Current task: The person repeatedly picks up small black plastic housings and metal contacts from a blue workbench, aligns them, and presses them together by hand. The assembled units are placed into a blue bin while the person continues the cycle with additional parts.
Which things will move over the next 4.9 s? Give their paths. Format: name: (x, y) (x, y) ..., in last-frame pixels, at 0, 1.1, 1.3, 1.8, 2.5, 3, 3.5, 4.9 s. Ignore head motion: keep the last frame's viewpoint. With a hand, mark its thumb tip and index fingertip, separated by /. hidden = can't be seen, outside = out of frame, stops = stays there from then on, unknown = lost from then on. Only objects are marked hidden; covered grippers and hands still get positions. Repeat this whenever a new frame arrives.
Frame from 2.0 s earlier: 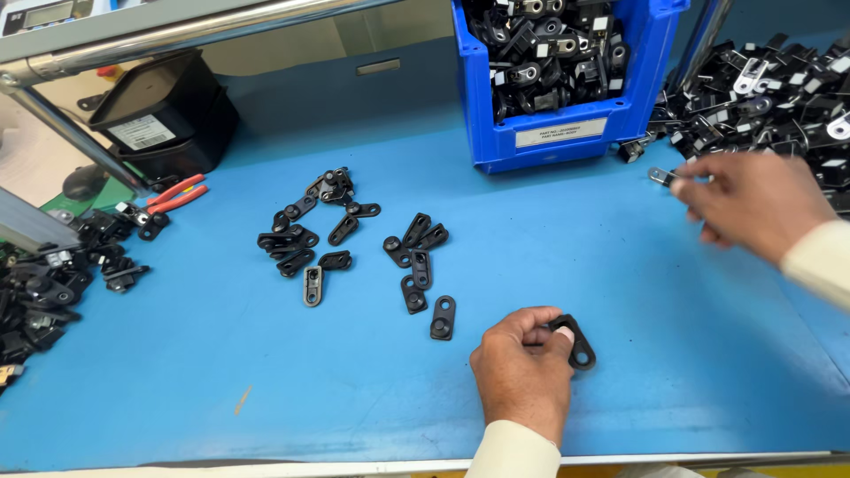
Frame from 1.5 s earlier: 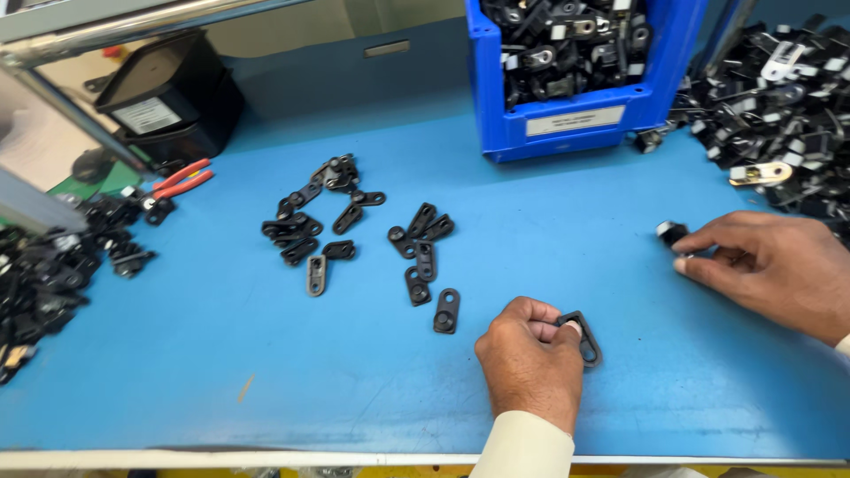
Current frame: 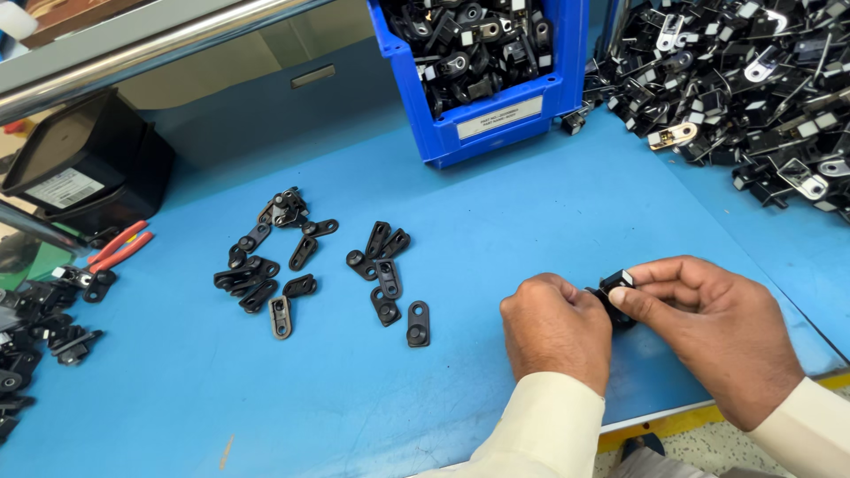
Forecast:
black oblong plastic housing: (612, 309) (595, 289) (594, 289) (583, 298) (611, 301) (608, 298) (609, 289) (622, 296)
black switch with metal contact plate: (618, 284) (610, 290) (607, 290) (599, 296) (616, 300) (609, 296) (606, 286) (625, 295)
left hand: (580, 297)/(584, 314) (610, 311)/(580, 277) (603, 311)/(579, 297) (597, 325)/(582, 291) (622, 324)/(601, 281) (615, 316)/(591, 285) (617, 299)/(592, 282) (631, 276)/(620, 280)
right hand: (624, 297)/(623, 284) (624, 283)/(615, 287) (619, 282)/(613, 288) (608, 294)/(609, 288) (641, 296)/(628, 315) (641, 332)/(629, 316) (645, 316)/(637, 311) (654, 299)/(661, 283)

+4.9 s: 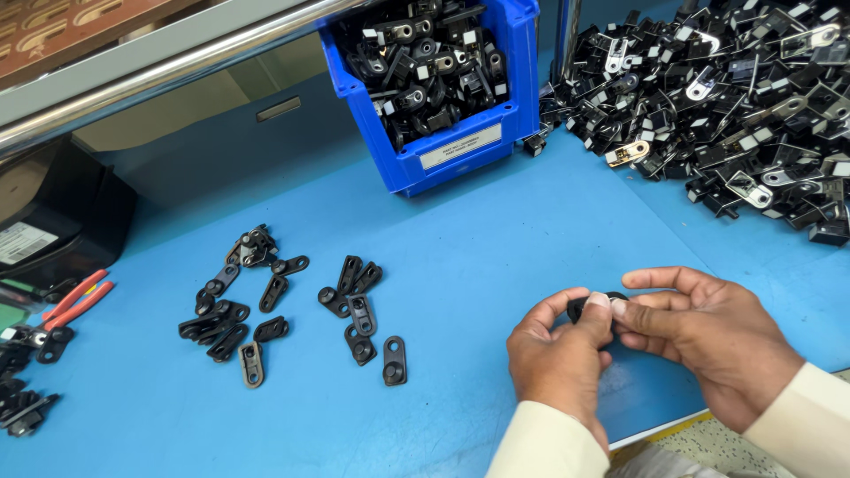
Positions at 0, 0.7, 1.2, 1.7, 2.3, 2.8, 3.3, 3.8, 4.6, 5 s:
black oblong plastic housing: (595, 307) (594, 297) (608, 305) (614, 318) (615, 326) (772, 469) hidden hidden hidden hidden
black switch with metal contact plate: (598, 305) (597, 296) (607, 299) (614, 316) (616, 317) (776, 463) hidden hidden hidden hidden
black oblong plastic housing: (394, 361) (394, 361) (394, 361) (394, 361) (394, 361) (394, 361) (400, 352) (424, 312) (498, 341) (499, 342)
black switch with metal contact plate: (627, 154) (627, 154) (627, 154) (627, 154) (627, 154) (627, 154) (627, 154) (629, 142) (617, 201) (614, 237)
left hand: (599, 288)/(590, 292) (592, 282)/(587, 282) (568, 283)/(592, 294) (585, 301)/(598, 308) (562, 321)/(562, 312) (622, 391)/(619, 394) (407, 341)/(387, 317) (445, 316)/(418, 314) (494, 346)/(489, 328) (503, 346)/(495, 346)
right hand: (625, 307)/(631, 290) (621, 304)/(626, 292) (634, 298)/(619, 300) (638, 321)/(635, 310) (662, 324)/(643, 329) (752, 420)/(738, 412) outside (630, 140)/(636, 121) (622, 200)/(635, 178) (625, 243)/(624, 212)

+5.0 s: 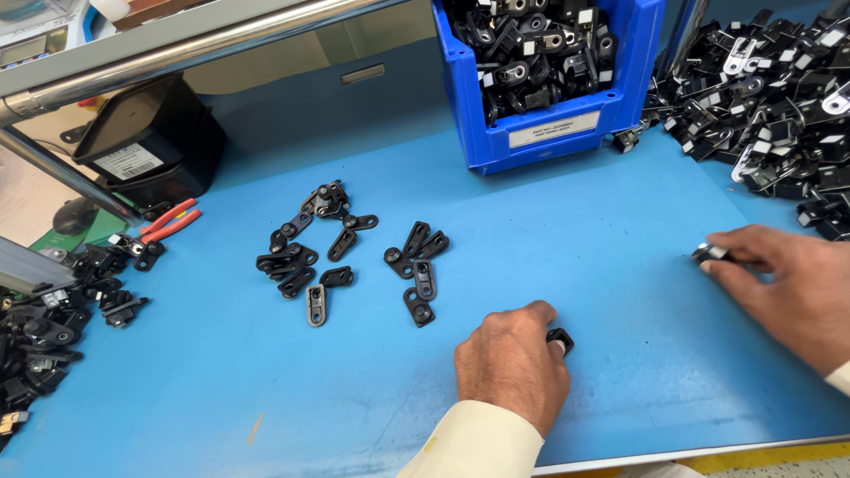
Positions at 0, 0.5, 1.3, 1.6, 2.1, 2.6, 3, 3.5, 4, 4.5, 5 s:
black oblong plastic housing: (559, 341) (611, 330) (642, 326) (639, 320) (636, 310) (628, 316) (656, 311) (649, 317) (649, 318) (638, 307) (666, 322)
black switch with metal contact plate: (711, 255) (701, 296) (667, 320) (669, 313) (653, 307) (654, 301) (670, 298) (668, 303) (668, 306) (664, 302) (700, 317)
left hand: (554, 347)/(546, 346) (595, 313)/(586, 313) (630, 325)/(620, 324) (638, 337)/(629, 326) (638, 334)/(614, 302) (637, 341)/(617, 304) (665, 330)/(647, 289) (644, 336)/(638, 301) (651, 332)/(633, 295) (650, 312)/(606, 297) (668, 310)/(651, 300)
right hand: (706, 267)/(711, 233) (706, 314)/(705, 290) (655, 352)/(652, 318) (657, 341)/(657, 322) (662, 315)/(659, 321) (652, 316)/(648, 309) (664, 314)/(662, 339) (676, 332)/(668, 339) (666, 334)/(657, 348) (676, 336)/(660, 319) (697, 326)/(683, 340)

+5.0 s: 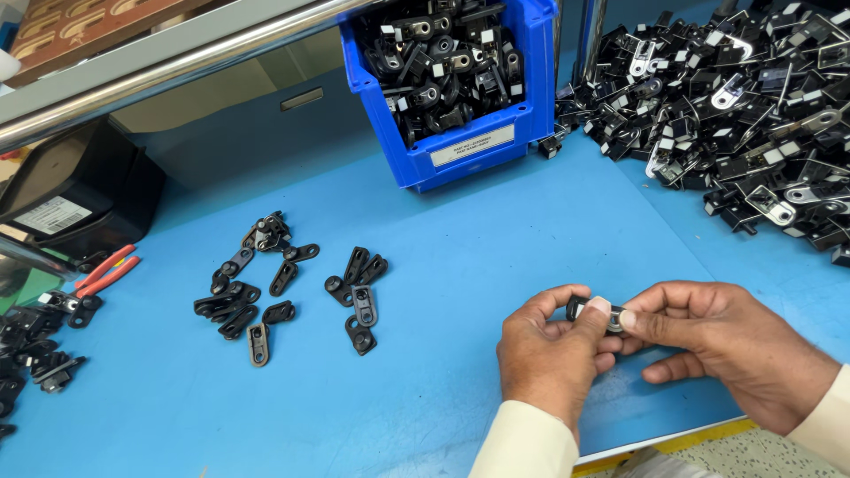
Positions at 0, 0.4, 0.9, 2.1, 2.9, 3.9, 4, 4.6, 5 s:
black oblong plastic housing: (598, 315) (598, 307) (604, 300) (713, 386) hidden hidden hidden hidden hidden
black switch with metal contact plate: (600, 316) (602, 307) (606, 300) (719, 384) hidden hidden hidden hidden hidden
black oblong plastic housing: (364, 305) (364, 305) (364, 305) (364, 305) (368, 287) (503, 336) (504, 336) (524, 325) (559, 317)
black switch with metal contact plate: hidden hidden hidden hidden hidden (615, 235) (609, 236) (614, 263) (619, 285)
left hand: (601, 302)/(589, 293) (594, 289)/(587, 292) (609, 289)/(590, 283) (557, 344)/(562, 335) (384, 295)/(371, 271) (499, 329)/(488, 321) (499, 325)/(491, 317) (514, 318)/(507, 320) (540, 310)/(539, 313)
right hand: (637, 312)/(628, 326) (642, 314)/(632, 302) (637, 306)/(622, 314) (711, 351)/(707, 351) (657, 448)/(652, 451) (618, 253)/(633, 226) (617, 244)/(627, 222) (610, 276)/(605, 246) (628, 298)/(626, 276)

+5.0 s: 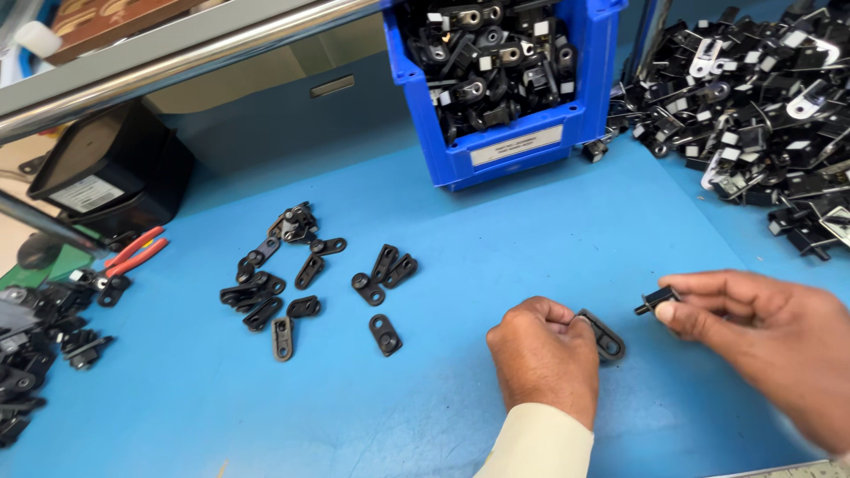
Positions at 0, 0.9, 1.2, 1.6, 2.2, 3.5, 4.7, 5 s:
black oblong plastic housing: (600, 336) (623, 322) (619, 316) (612, 307) (613, 320) (629, 323) (642, 331) (650, 321)
black switch with metal contact plate: (659, 301) (635, 326) (640, 310) (625, 314) (617, 321) (631, 323) (645, 334) (652, 322)
left hand: (574, 323)/(572, 325) (620, 334)/(607, 326) (624, 332)/(620, 322) (605, 321)/(582, 294) (625, 338)/(603, 302) (639, 339)/(619, 300) (643, 320)/(618, 305) (647, 306)/(635, 303)
right hand: (669, 316)/(666, 292) (645, 342)/(640, 311) (649, 318)/(642, 312) (648, 304)/(636, 309) (655, 315)/(655, 325) (657, 335)/(646, 349) (674, 336)/(665, 337) (667, 329)/(662, 344)

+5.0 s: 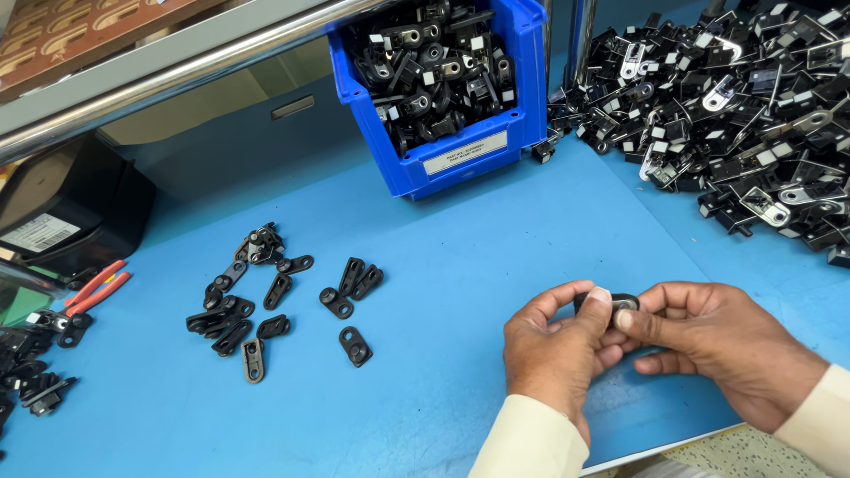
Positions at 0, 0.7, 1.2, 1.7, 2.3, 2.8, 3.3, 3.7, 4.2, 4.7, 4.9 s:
black oblong plastic housing: (607, 305) (611, 306) (597, 317) (691, 343) hidden hidden hidden hidden hidden hidden hidden
black switch with metal contact plate: (610, 307) (614, 306) (600, 316) (700, 338) hidden hidden hidden hidden hidden hidden hidden
black oblong plastic housing: (355, 347) (355, 347) (355, 347) (355, 347) (355, 347) (362, 337) (521, 347) (526, 337) (532, 333) (536, 335) (542, 327)
black switch with metal contact plate: hidden hidden hidden hidden hidden hidden hidden hidden (604, 193) (615, 218) (630, 281)
left hand: (600, 291)/(591, 289) (586, 290)/(588, 302) (584, 301)/(583, 312) (601, 328)/(607, 336) (414, 358)/(418, 356) (393, 330)/(390, 312) (518, 307)/(521, 315) (525, 312)/(524, 311) (530, 315)/(522, 314) (530, 322)/(528, 327) (532, 313)/(534, 322)
right hand: (626, 312)/(623, 326) (627, 311)/(618, 323) (640, 330)/(626, 331) (706, 347)/(700, 351) (657, 472)/(642, 460) (701, 195)/(693, 188) (640, 175)/(616, 141) (688, 127)/(670, 124) (610, 205)/(610, 185) (619, 236)/(615, 211) (628, 291)/(623, 264)

